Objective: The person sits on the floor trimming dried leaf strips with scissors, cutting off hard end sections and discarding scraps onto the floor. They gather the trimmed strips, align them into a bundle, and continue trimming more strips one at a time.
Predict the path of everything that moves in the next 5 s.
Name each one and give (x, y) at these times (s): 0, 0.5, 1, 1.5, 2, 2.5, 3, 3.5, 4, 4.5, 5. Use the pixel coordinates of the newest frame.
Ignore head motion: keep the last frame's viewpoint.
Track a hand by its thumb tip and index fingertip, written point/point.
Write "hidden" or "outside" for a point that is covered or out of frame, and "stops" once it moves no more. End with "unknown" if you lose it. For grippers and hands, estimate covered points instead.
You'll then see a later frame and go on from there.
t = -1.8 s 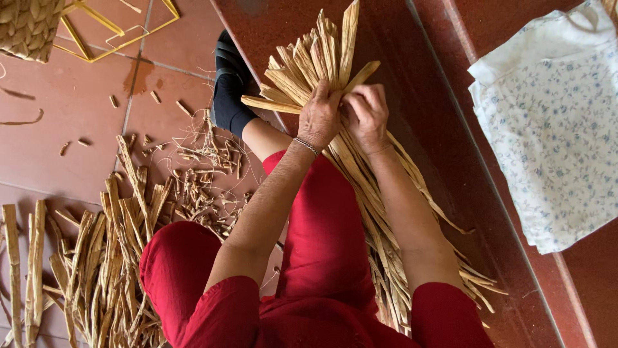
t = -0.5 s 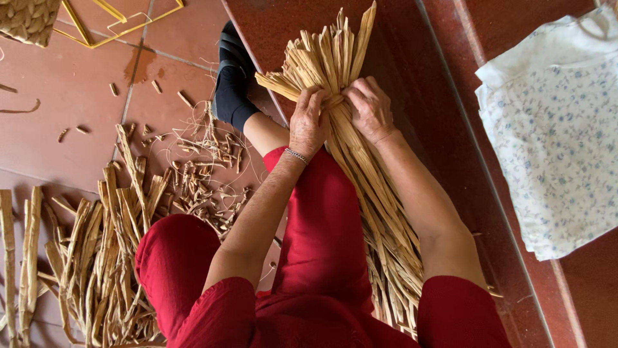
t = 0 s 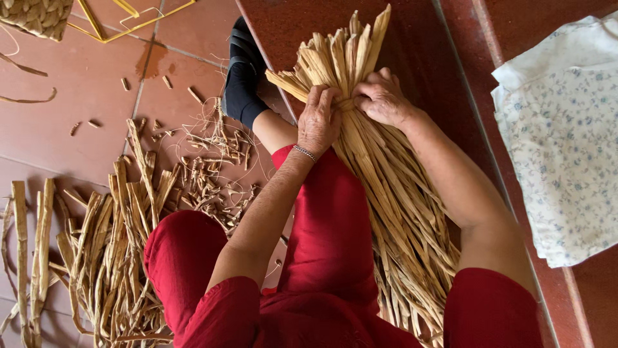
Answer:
tied bundle of dried leaf strips: (379, 169) (377, 170) (384, 176) (455, 158) (485, 185) (436, 138) stops
dark metal scissors: hidden hidden hidden (391, 206) (391, 206) (391, 206) (429, 188) (312, 144) (286, 164) (279, 170) (210, 177)
dried leaf strip: hidden hidden hidden hidden hidden hidden hidden hidden (167, 221) (146, 219) (136, 226)
left hand: (336, 111)/(338, 93) (327, 128)/(328, 116) (262, 164)/(264, 162) (253, 167)/(256, 165) (237, 177)/(238, 172) (234, 183)/(235, 179) (94, 242)/(87, 240) (195, 222)/(155, 224) (175, 222)/(165, 219) (150, 210)/(152, 206) (144, 219)/(150, 216)
right hand: (357, 105)/(357, 99) (368, 109)/(387, 84) (378, 158)/(401, 117) (426, 124)/(448, 100) (427, 191)/(435, 172) (385, 215)/(398, 206) (431, 175)/(441, 173) (335, 132)/(320, 135) (294, 148)/(290, 151) (280, 153)/(278, 155) (227, 164)/(208, 154)

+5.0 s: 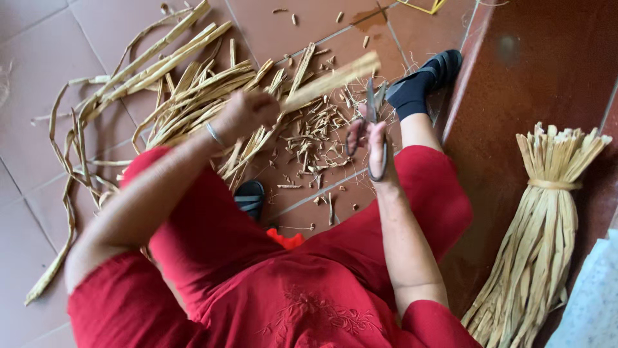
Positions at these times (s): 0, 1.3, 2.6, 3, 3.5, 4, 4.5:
dark metal scissors: (372, 126) (332, 167) (345, 151) (352, 143) (333, 161) (326, 170) (332, 172)
dried leaf strip: (266, 109) (300, 152) (258, 169) (272, 218) (264, 218) (264, 189) (290, 183)
dried leaf strip: hidden (284, 107) (281, 125) (336, 173) (308, 152) (274, 149) (297, 168)
left hand: (277, 110)/(278, 111) (316, 134)/(320, 137) (278, 153)/(275, 152) (333, 202)/(332, 201) (266, 114)/(276, 115) (268, 112)/(269, 108) (317, 143)/(313, 143)
right hand: (385, 128)/(362, 110) (323, 166)/(334, 151) (340, 141)/(335, 147) (335, 140)/(342, 139) (317, 167)/(314, 158) (314, 164)/(314, 162) (324, 163)/(324, 153)

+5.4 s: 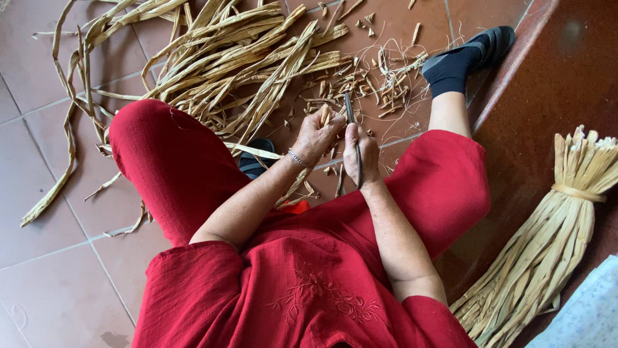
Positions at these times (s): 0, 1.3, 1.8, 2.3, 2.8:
dark metal scissors: (352, 135) (370, 124) (365, 119) (338, 142) (349, 138)
dried leaf strip: (304, 159) (292, 144) (300, 155) (296, 137) (300, 145)
dried leaf strip: (313, 145) (297, 139) (307, 151) (299, 137) (304, 145)
dried leaf strip: hidden (316, 108) (346, 122) (320, 122) (314, 131)
left hand: (340, 118)/(339, 125) (322, 115)/(322, 115) (326, 127)/(330, 115) (308, 82)/(309, 83) (330, 105)/(330, 106)
right hand: (352, 126)/(346, 126) (358, 112)/(358, 118) (346, 120)/(348, 118) (323, 147)/(325, 137) (340, 133)/(340, 119)

